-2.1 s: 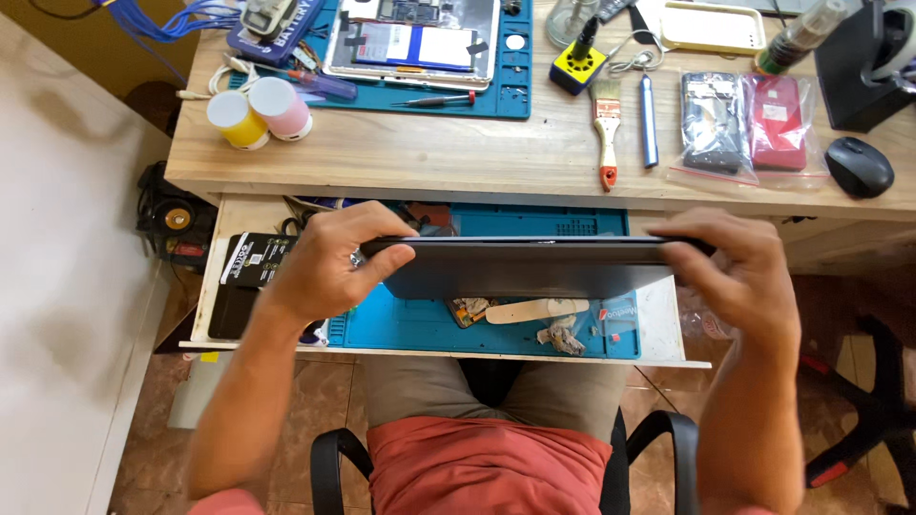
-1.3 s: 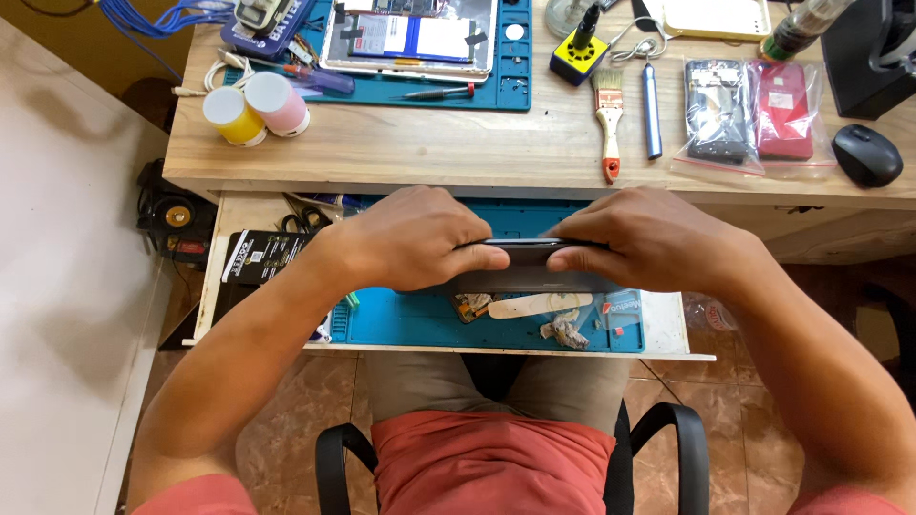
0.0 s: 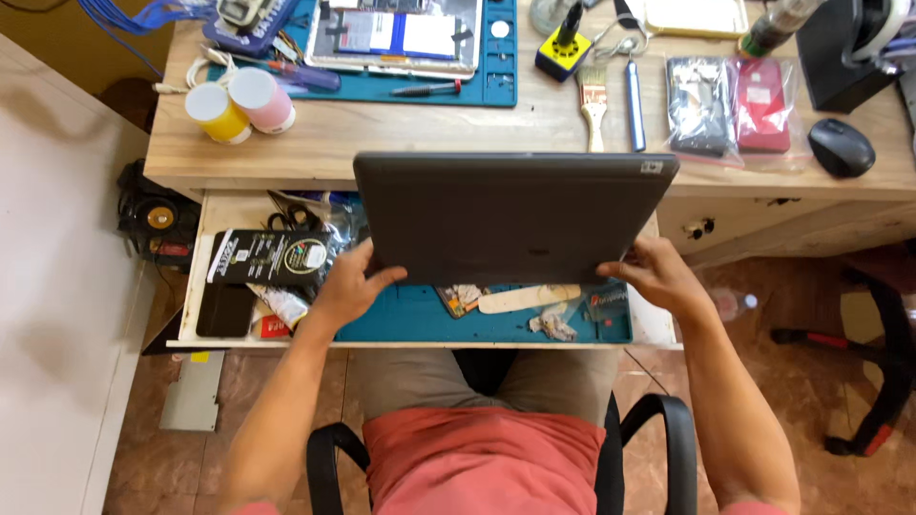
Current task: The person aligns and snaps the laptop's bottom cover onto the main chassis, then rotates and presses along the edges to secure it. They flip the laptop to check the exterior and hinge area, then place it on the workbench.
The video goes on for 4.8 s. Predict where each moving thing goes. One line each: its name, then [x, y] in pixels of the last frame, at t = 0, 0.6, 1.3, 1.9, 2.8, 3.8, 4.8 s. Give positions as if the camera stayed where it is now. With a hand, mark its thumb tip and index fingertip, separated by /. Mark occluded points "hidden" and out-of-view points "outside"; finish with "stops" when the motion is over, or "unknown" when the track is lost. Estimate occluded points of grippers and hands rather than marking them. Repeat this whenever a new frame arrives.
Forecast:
dark gray HP laptop: [510, 220] [531, 315] [547, 291] [541, 276] [523, 270] [536, 271] [520, 306]
left hand: [412, 277]/[399, 267] [357, 371]/[391, 320] [413, 315]/[403, 279] [459, 304]/[452, 266] [444, 293]/[441, 261] [401, 289]/[392, 276] [372, 312]/[376, 262]
right hand: [599, 275]/[599, 263] [720, 356]/[661, 326] [730, 271]/[645, 281] [664, 294]/[672, 263] [622, 291]/[617, 248] [663, 290]/[661, 281] [675, 299]/[673, 283]

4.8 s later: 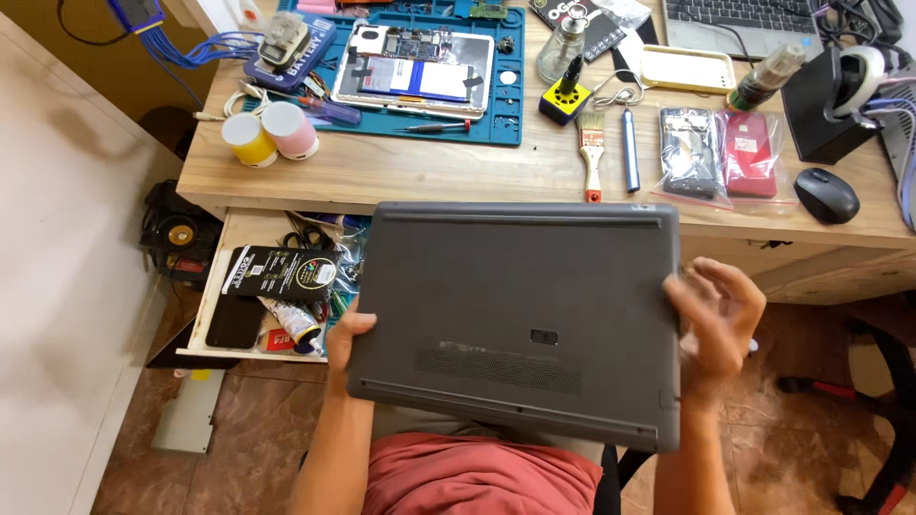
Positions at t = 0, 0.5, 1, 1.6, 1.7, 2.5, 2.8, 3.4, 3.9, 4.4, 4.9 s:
dark gray HP laptop: [515, 320] [522, 267] [483, 258] [501, 242] [485, 233] [554, 192] [546, 190] [529, 186] [536, 272] [509, 299] [508, 313]
left hand: [375, 323]/[381, 277] [418, 289]/[428, 271] [421, 287]/[434, 277] [377, 271]/[381, 258] [325, 255]/[366, 241] [286, 147]/[492, 123] [300, 123]/[451, 119] [386, 191]/[398, 155] [414, 275]/[404, 249] [411, 307]/[421, 294] [415, 337]/[424, 318]
right hand: [661, 317]/[659, 300] [657, 301]/[626, 257] [616, 263]/[565, 205] [652, 246]/[610, 196] [631, 245]/[604, 200] [631, 235]/[602, 240] [645, 238]/[622, 243] [661, 238]/[654, 200] [618, 294]/[632, 273] [607, 306]/[597, 290] [613, 322]/[593, 301]

